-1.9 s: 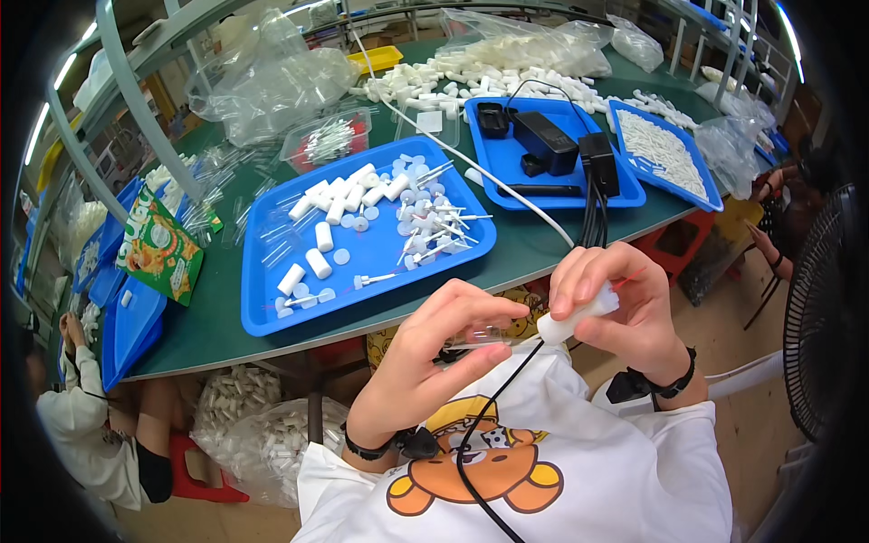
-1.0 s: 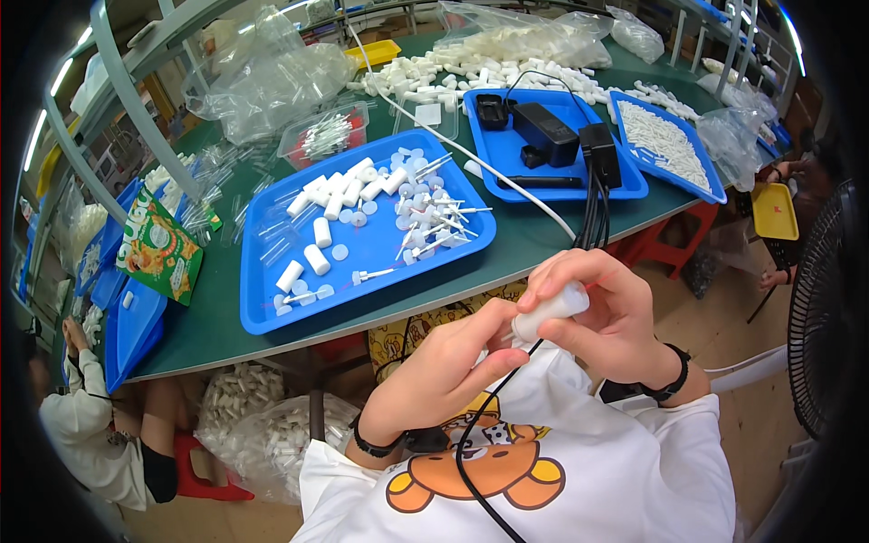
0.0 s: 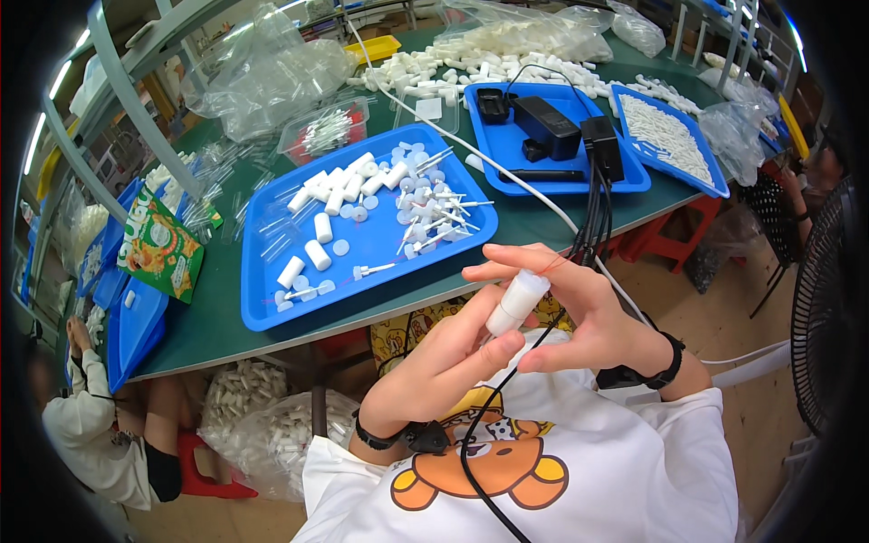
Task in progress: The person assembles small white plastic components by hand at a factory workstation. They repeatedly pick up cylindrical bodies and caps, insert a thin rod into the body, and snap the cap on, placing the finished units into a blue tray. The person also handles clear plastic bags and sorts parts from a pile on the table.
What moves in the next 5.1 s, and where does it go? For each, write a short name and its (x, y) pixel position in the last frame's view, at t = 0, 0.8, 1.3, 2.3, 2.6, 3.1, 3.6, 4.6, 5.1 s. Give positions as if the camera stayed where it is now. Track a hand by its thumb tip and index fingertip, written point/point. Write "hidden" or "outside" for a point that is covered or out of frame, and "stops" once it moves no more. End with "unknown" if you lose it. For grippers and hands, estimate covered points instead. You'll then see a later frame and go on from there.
white plastic cylinder with cap: (516, 304) (519, 316) (507, 309) (491, 307) (482, 308) (478, 300) (498, 310) (489, 298) (491, 301)
left hand: (515, 337)/(526, 292) (499, 317)/(538, 293) (497, 317)/(533, 304) (480, 283)/(518, 297) (466, 285)/(501, 313) (464, 268)/(493, 295) (476, 278)/(531, 294) (485, 275)/(539, 289) (473, 263)/(504, 288)
right hand: (518, 366)/(490, 262) (515, 344)/(480, 269) (523, 316)/(508, 282) (503, 339)/(506, 282) (488, 351)/(492, 285) (483, 350)/(486, 270) (532, 287)/(492, 254) (517, 293)/(464, 287) (552, 252)/(483, 264)

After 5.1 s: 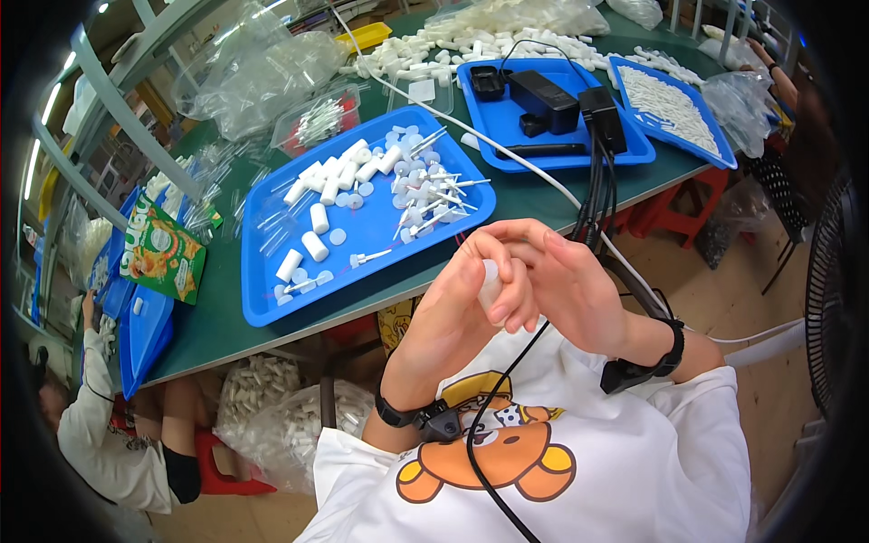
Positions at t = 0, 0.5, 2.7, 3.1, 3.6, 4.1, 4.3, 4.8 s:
white plastic cylinder with cap: (489, 284) (473, 276) (396, 269) (206, 432) hidden hidden hidden hidden
white plastic cylinder: hidden hidden hidden hidden hidden (361, 170) (363, 166) (382, 185)
left hand: (468, 245)/(503, 270) (481, 269)/(494, 263) (388, 201)/(449, 209) (413, 223)/(438, 228) (486, 220)/(497, 224) (492, 234)/(502, 244) (492, 233)/(501, 242) (494, 227)/(502, 235)
right hand: (551, 229)/(481, 245) (554, 222)/(485, 230) (382, 301)/(332, 266) (210, 421)/(204, 405) (259, 258)/(267, 255) (372, 167)/(359, 171) (371, 174)/(356, 173) (375, 200)/(365, 195)

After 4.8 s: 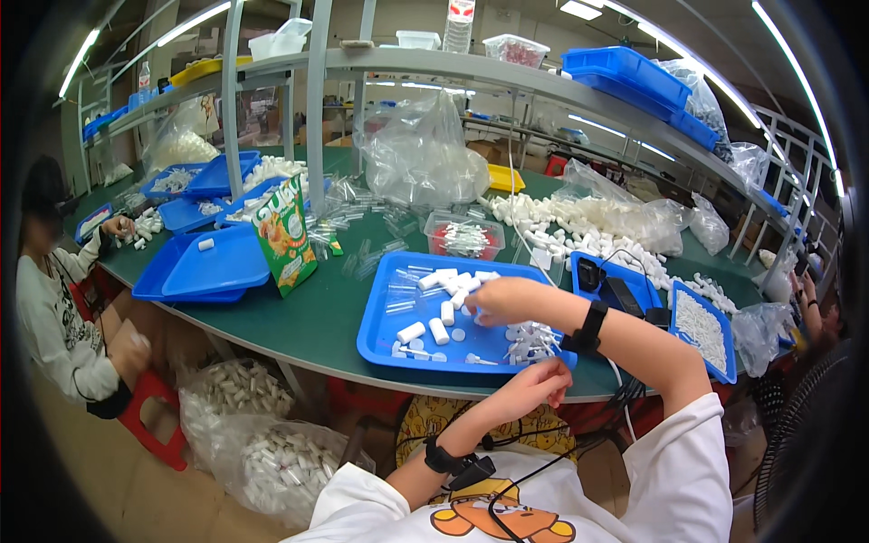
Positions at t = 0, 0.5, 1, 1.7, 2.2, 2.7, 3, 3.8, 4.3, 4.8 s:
white plastic cylinder: (500, 315) (526, 349) (563, 395) (560, 367) (538, 353) (555, 381) (554, 383) (559, 405) (556, 386) (556, 390)
round cap with thin rod and red wire: hidden hidden hidden hidden (562, 348) (585, 370) (579, 378) (612, 397) (576, 392) (577, 394)
left hand: (568, 377)/(567, 385) (567, 387)/(571, 391) (556, 415)/(576, 390) (554, 373)/(563, 363) (540, 360)/(548, 353) (556, 387)/(568, 367) (554, 390)/(566, 371) (558, 419)/(559, 405) (555, 400)/(556, 391) (553, 396)/(557, 390)
right hand: (485, 322)/(477, 314) (491, 316)/(485, 308) (565, 384)/(563, 362) (579, 367)/(581, 355) (577, 339)/(568, 336) (604, 369)/(607, 347) (586, 393)/(594, 368) (602, 410)/(616, 381) (573, 404)/(581, 382) (572, 406)/(581, 383)

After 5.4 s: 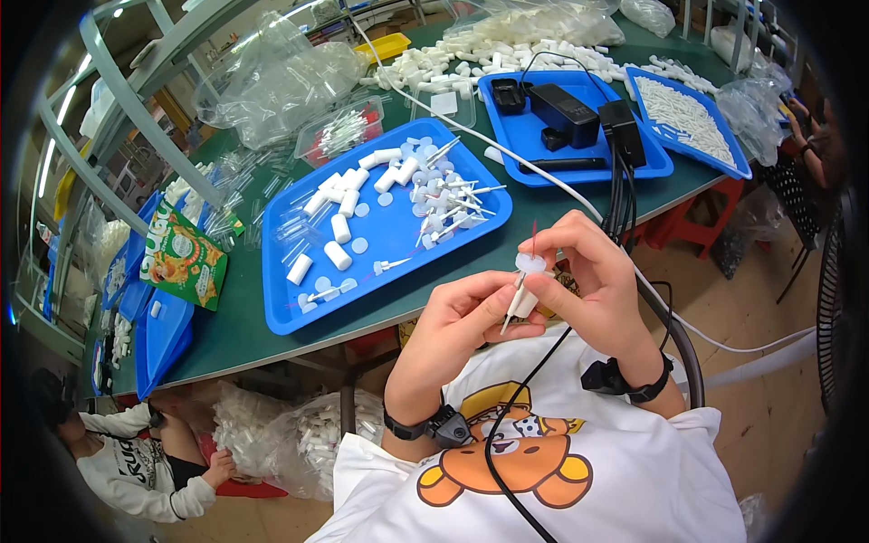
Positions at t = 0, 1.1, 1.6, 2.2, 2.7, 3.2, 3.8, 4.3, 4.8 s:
white plastic cylinder: (524, 300) (538, 289) (534, 285) (524, 272) (531, 268) (600, 232) (597, 236) (589, 244) (582, 251)
round cap with thin rod and red wire: (530, 265) (543, 265) (543, 263) (542, 258) (549, 257) (621, 216) (617, 221) (609, 229) (602, 238)
left hand: (507, 289)/(532, 283) (529, 301)/(539, 282) (523, 296)/(539, 273) (520, 285)/(516, 262) (504, 275)/(498, 249) (447, 256)/(444, 233) (462, 268)/(467, 264) (313, 243)/(321, 236) (312, 242)/(291, 230)
right hand: (526, 283)/(528, 253) (549, 264)/(533, 253) (552, 269)/(538, 260) (540, 290)/(530, 251) (529, 272)/(531, 247) (596, 218)/(600, 210) (592, 223)/(595, 210) (582, 228)/(591, 222) (575, 238)/(583, 231)

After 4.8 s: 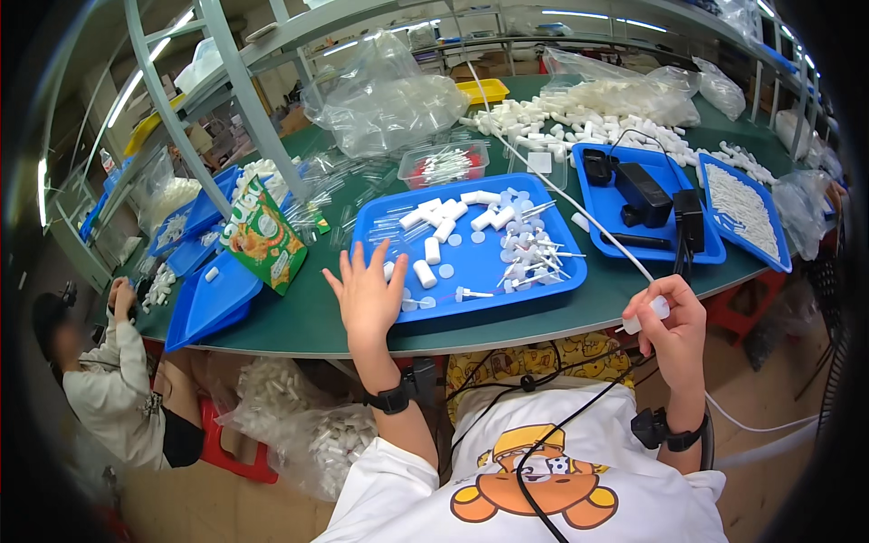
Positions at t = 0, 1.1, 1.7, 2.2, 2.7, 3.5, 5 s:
white plastic cylinder: (642, 316) (652, 348) (629, 371) (609, 367) (601, 356) (579, 350) (587, 343)
round cap with thin rod and red wire: (660, 308) (684, 351) (663, 366) (638, 364) (626, 351) (598, 342) (596, 335)
clear plastic tube: hidden (486, 303) (567, 380) (569, 375) (569, 367) hidden hidden
left hand: (403, 259)/(381, 243) (489, 319)/(488, 286) (597, 388)/(599, 354) (596, 392)/(597, 358) (596, 380)/(585, 357) (585, 369)/(580, 348) (585, 347)/(604, 343)
right hand: (639, 305)/(646, 300) (651, 370)/(667, 339) (622, 387)/(643, 356) (599, 383)/(620, 353) (594, 364)/(608, 340) (573, 357)/(573, 330) (589, 354)/(607, 328)

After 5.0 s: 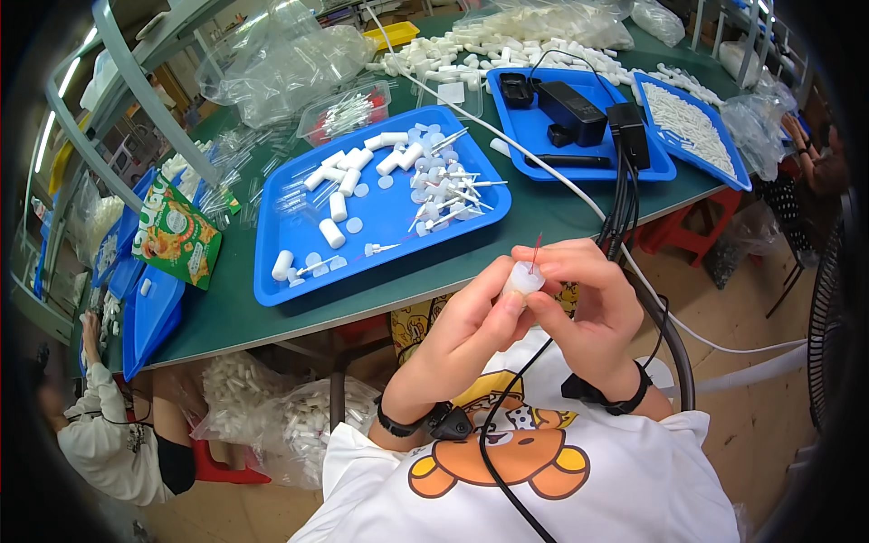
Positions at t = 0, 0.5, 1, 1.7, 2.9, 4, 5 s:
white plastic cylinder: (519, 286) (504, 280) (488, 296) (489, 305) (534, 345) (531, 319) (509, 299)
round cap with thin rod and red wire: (528, 276) (509, 271) (494, 276) (499, 289) (537, 338) (532, 295) (509, 292)
left hand: (517, 292)/(542, 284) (500, 279)/(530, 269) (484, 272)/(525, 272) (490, 281)/(528, 277) (565, 378)/(556, 350) (528, 315)/(543, 287) (532, 297)/(549, 305)
right hand: (524, 299)/(540, 267) (513, 294)/(524, 278) (511, 312)/(510, 293) (513, 313)/(512, 311) (506, 367)/(464, 319) (595, 245)/(495, 254) (519, 310)/(469, 277)

